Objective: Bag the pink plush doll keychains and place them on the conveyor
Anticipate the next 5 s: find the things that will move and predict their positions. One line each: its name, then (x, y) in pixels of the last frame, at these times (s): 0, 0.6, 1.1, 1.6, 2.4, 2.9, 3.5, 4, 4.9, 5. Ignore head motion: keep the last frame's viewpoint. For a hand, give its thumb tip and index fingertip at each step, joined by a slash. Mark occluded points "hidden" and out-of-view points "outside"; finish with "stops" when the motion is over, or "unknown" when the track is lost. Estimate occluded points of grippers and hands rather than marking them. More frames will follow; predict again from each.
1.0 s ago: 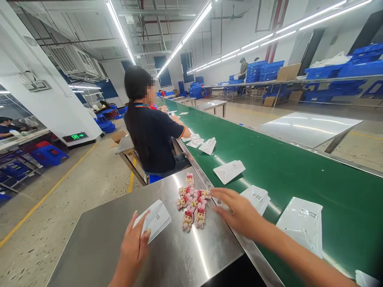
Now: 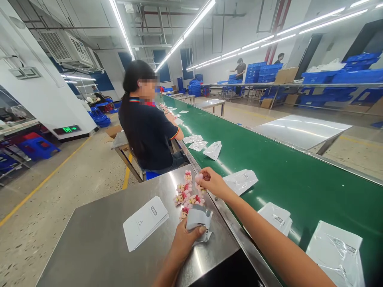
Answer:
white plastic pouch: (199, 222) (212, 227) (238, 180) (252, 177) (252, 177) (252, 177) (252, 177) (252, 177) hidden hidden
white plastic pouch: (198, 145) (198, 145) (198, 145) (208, 145) (168, 169) (193, 177) (226, 171) (259, 190) stops
white plastic pouch: hidden hidden (200, 140) (200, 140) (200, 140) (200, 140) (200, 140) (222, 158) (159, 175) (161, 177)
pink plush doll keychain: (188, 176) (188, 176) (188, 176) (188, 176) (187, 179) (197, 167) hidden hidden hidden hidden
left hand: (205, 226)/(201, 221) (221, 229)/(218, 219) (194, 191)/(194, 182) (185, 182)/(187, 178) (166, 173)/(166, 172) (196, 184)/(194, 182) (209, 175)/(207, 167) (199, 175)/(199, 171) (160, 177)/(159, 177) (166, 181)/(165, 181)
right hand: (198, 181)/(199, 178) (210, 235)/(215, 234) (243, 168)/(248, 171) (197, 161)/(199, 159) (184, 170)/(190, 173) (194, 158)/(198, 162) (226, 164)/(231, 168) (206, 167)/(207, 166) (183, 191)/(189, 189) (185, 186)/(189, 187)

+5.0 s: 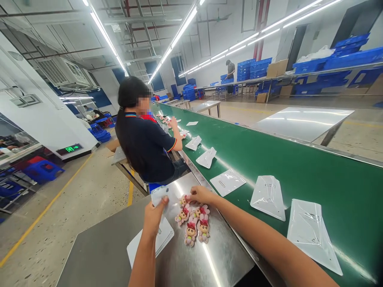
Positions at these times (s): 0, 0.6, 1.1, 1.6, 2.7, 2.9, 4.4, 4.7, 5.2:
white plastic pouch: (159, 195) (206, 210) (222, 205) (235, 178) (275, 207) stops
white plastic pouch: (227, 183) (227, 183) (227, 183) (262, 225) (169, 207) (180, 203) hidden (256, 191) (256, 191)
white plastic pouch: (150, 242) (150, 242) (150, 242) (150, 242) (150, 242) (150, 242) (147, 239) (147, 241) (203, 222)
pink plush doll keychain: (184, 200) (211, 207) hidden hidden hidden hidden hidden hidden hidden
pink plush doll keychain: (200, 213) hidden hidden hidden (201, 211) (212, 198) hidden hidden hidden
left hand: (167, 197)/(166, 196) (209, 217)/(208, 208) (221, 202)/(220, 202) (233, 166)/(231, 167) (159, 203)/(162, 198) (177, 198)/(177, 194) (160, 231)/(156, 218) (160, 234)/(163, 226) (191, 214)/(196, 213)
right hand: (188, 199)/(192, 199) (211, 199)/(215, 199) (228, 184)/(222, 186) (254, 216)/(247, 208) (203, 206)/(208, 208) (215, 191)/(217, 194) unknown

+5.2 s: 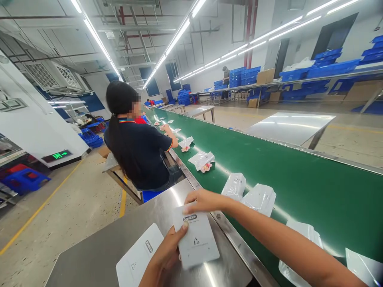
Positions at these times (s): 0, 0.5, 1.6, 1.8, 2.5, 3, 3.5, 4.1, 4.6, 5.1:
white plastic pouch: (196, 237) hidden (259, 190) outside stops
white plastic pouch: (201, 159) (201, 159) (201, 159) (221, 173) (209, 165) (191, 178) (197, 178) (204, 192) (210, 202) (225, 216)
pink plush doll keychain: (186, 148) (186, 148) (186, 148) (186, 148) (197, 159) (204, 165) (197, 166) (206, 174) (218, 191) (226, 199)
right hand: (188, 203)/(190, 204) (207, 168)/(210, 171) (237, 179)/(243, 181) (243, 172)/(243, 169) (206, 163)/(207, 167) (206, 159)/(206, 165) (199, 158)/(202, 162) (208, 165)/(211, 170) (219, 180)/(221, 185) (219, 196)/(218, 201)

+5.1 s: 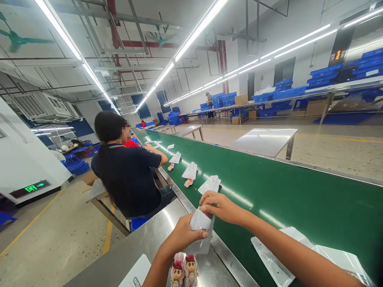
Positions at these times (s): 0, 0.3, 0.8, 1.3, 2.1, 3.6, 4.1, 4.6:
white plastic pouch: (202, 226) (204, 220) (240, 228) (273, 235) (273, 235) (273, 235) (273, 235) hidden
white plastic pouch: (136, 273) (136, 273) outside outside (179, 235) (217, 222) stops
white plastic pouch: hidden hidden hidden hidden outside outside (164, 271) (164, 247)
pink plush doll keychain: (189, 183) (189, 183) (189, 183) (189, 183) (205, 201) hidden hidden hidden
pink plush doll keychain: (171, 167) (171, 167) (171, 167) (171, 167) (171, 167) (171, 167) (171, 167) (190, 197)
left hand: (206, 230)/(204, 223) (214, 231)/(212, 227) (142, 270)/(135, 252) (136, 275)/(146, 265) (187, 234)/(191, 237) (136, 277)/(140, 260) (167, 263)/(178, 256) (177, 250)/(178, 246)
right hand: (202, 211)/(204, 217) (205, 232)/(207, 235) unknown

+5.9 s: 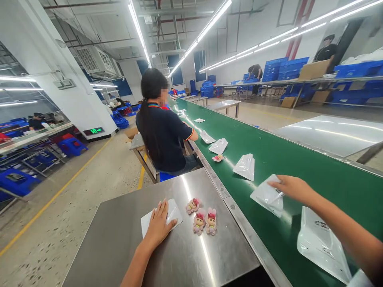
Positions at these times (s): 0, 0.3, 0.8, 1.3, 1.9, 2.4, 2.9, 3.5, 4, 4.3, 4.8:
white plastic pouch: (269, 195) (285, 196) (285, 196) (285, 196) (285, 196) (285, 196) hidden hidden hidden hidden hidden
white plastic pouch: (162, 219) (164, 217) (210, 229) (210, 214) (220, 216) (222, 211) (263, 196) (284, 214) stops
white plastic pouch: hidden hidden (162, 222) (162, 222) (162, 222) (162, 222) (161, 219) (194, 247) (181, 230) (188, 224) (198, 221)
pink plush doll keychain: (218, 159) (218, 159) (218, 159) (229, 170) (221, 196) hidden hidden hidden hidden hidden hidden
left hand: (174, 215)/(169, 200) (172, 212)/(175, 203) (200, 218)/(206, 212) (206, 217)/(208, 210) (219, 216)/(215, 208) (222, 214)/(223, 206) (173, 223)/(168, 206) (187, 255)/(197, 244) (184, 230)/(187, 225) (193, 230)/(192, 225) (207, 230)/(206, 220)
right hand: (269, 180)/(276, 184) (240, 185)/(235, 180) (206, 205)/(208, 208) (230, 176)/(225, 174) (209, 198)/(212, 194) (219, 216)/(216, 211) (263, 180)/(272, 183) (195, 234)/(197, 234) (193, 200)/(199, 202) (200, 197)/(203, 201) (200, 227)/(199, 227)

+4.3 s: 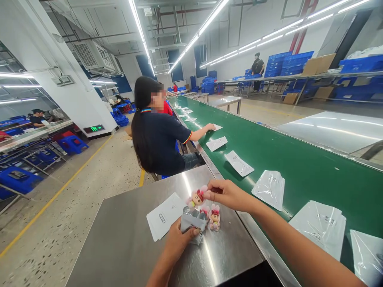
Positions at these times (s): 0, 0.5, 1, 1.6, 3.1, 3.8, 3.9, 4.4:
white plastic pouch: (194, 222) (205, 219) (272, 201) outside outside outside outside hidden
white plastic pouch: (166, 215) (166, 215) (167, 211) (167, 216) (198, 233) (223, 239) (221, 241) (285, 222)
left hand: (198, 228)/(196, 222) (213, 228)/(211, 218) (177, 215)/(170, 200) (174, 213)/(175, 203) (192, 222)/(195, 218) (232, 255)/(228, 244) (233, 249)/(232, 240) (164, 219)/(161, 204)
right hand: (206, 195)/(208, 198) (207, 225)/(205, 225) (272, 186)/(286, 193) (226, 196)/(222, 191) (215, 209)/(219, 213) (228, 239)/(228, 246) (229, 250)/(225, 252) (291, 202)/(294, 207)

